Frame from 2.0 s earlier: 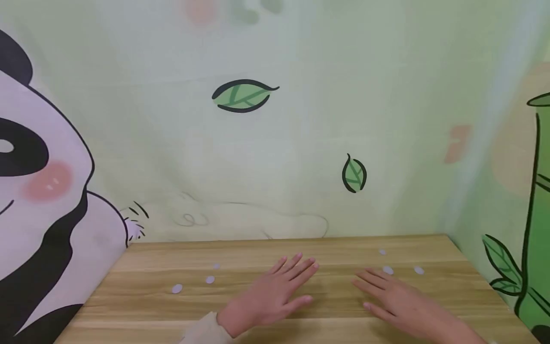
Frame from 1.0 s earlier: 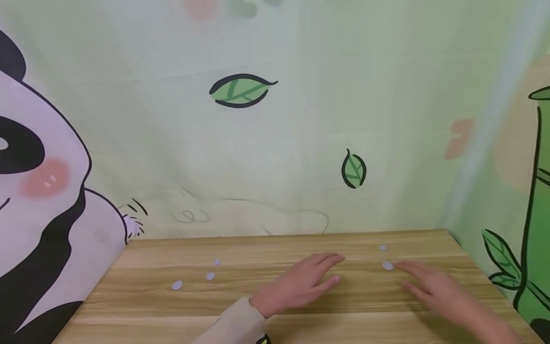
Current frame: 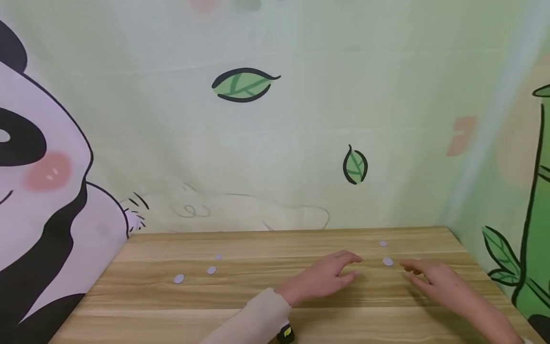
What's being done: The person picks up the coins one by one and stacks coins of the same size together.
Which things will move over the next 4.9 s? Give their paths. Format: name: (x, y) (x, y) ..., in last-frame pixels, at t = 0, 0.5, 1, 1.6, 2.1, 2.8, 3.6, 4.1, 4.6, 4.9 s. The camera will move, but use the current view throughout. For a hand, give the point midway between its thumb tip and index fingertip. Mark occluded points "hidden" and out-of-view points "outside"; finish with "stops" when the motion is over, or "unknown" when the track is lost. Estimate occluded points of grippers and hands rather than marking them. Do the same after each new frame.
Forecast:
large silver coin: (388, 262) (388, 262) (388, 262) (388, 262) (388, 262) (381, 262) (379, 263) (378, 263) (373, 264) (368, 264)
left hand: (351, 258) (360, 255) (362, 251) (366, 250) (369, 252) (366, 254) (366, 255) (367, 254) (362, 254) (357, 254)
right hand: (387, 262) (386, 262) (382, 261) (382, 259) (378, 257) (372, 254) (369, 256) (369, 256) (363, 256) (358, 256)

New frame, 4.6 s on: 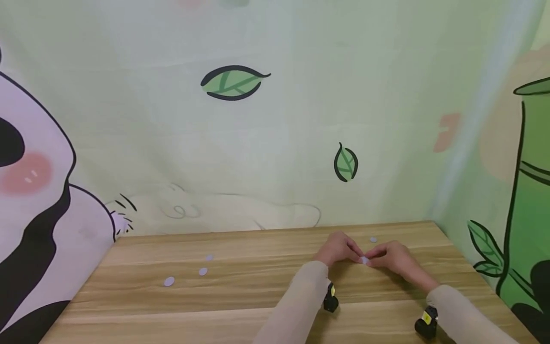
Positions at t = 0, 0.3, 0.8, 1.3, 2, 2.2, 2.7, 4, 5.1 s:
large silver coin: (364, 260) (359, 260) (354, 261) (348, 261) (342, 262) (341, 262) (337, 263) (322, 267) (303, 273)
left hand: (353, 251) (348, 251) (343, 251) (337, 251) (332, 254) (330, 254) (327, 255) (314, 259) (296, 265)
right hand: (355, 253) (350, 252) (346, 252) (341, 253) (335, 254) (333, 255) (330, 255) (316, 259) (298, 265)

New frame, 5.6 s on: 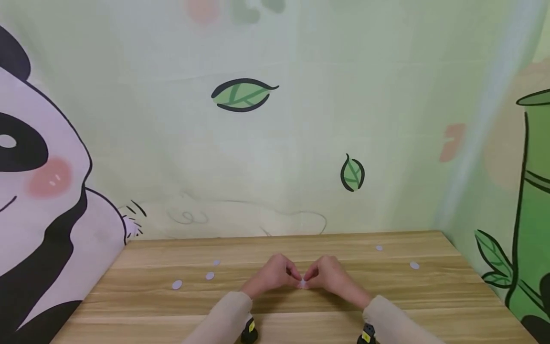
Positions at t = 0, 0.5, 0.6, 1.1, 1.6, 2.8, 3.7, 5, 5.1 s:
left hand: (296, 275) (294, 278) (294, 278) (293, 278) (294, 278) (276, 265) (245, 257) (213, 261) (209, 263)

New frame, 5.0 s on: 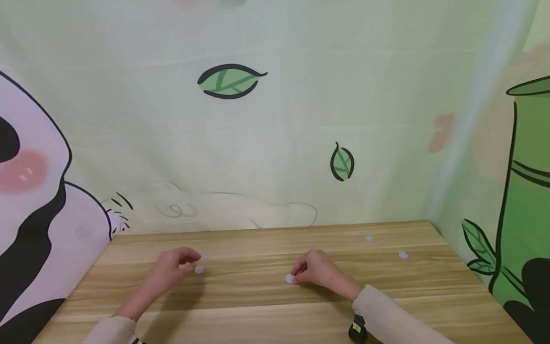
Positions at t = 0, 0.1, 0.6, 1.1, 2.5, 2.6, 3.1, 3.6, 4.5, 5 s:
large silver coin: (165, 280) (165, 280) (165, 280) (165, 280) (168, 279) (167, 279) (169, 279) (171, 280) (196, 268) (213, 262)
left hand: (202, 254) (198, 257) (179, 264) (168, 274) (175, 271) (176, 271) (177, 271) (179, 272) (200, 260) (217, 255)

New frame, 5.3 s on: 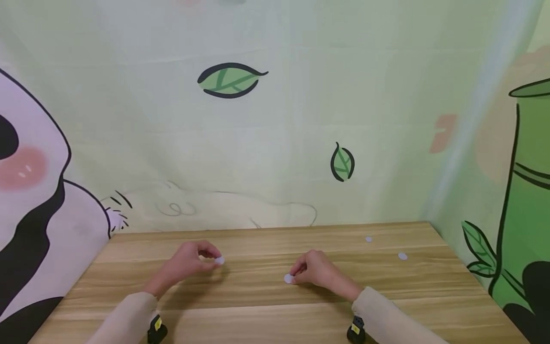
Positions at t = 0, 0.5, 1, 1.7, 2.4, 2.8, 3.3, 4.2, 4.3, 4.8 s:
large silver coin: (220, 260) (233, 260) (246, 261) (261, 263) (265, 265) (267, 264) (273, 266) (286, 276) stops
left hand: (222, 254) (235, 254) (248, 254) (261, 256) (265, 257) (267, 258) (272, 258) (284, 269) stops

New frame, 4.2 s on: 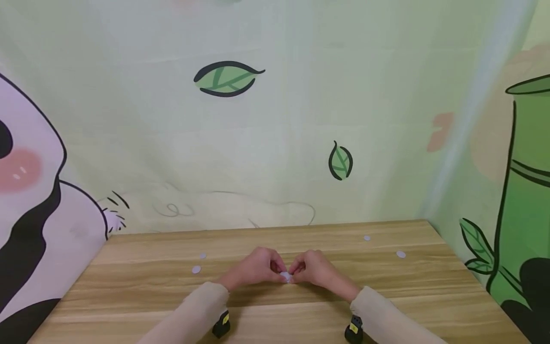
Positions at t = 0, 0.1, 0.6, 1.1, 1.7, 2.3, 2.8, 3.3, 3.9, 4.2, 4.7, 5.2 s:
right hand: (285, 269) (286, 269) (287, 269) (287, 268) (287, 269) (287, 269) (286, 269) (285, 269) (293, 267) (303, 262) (329, 253) (352, 245)

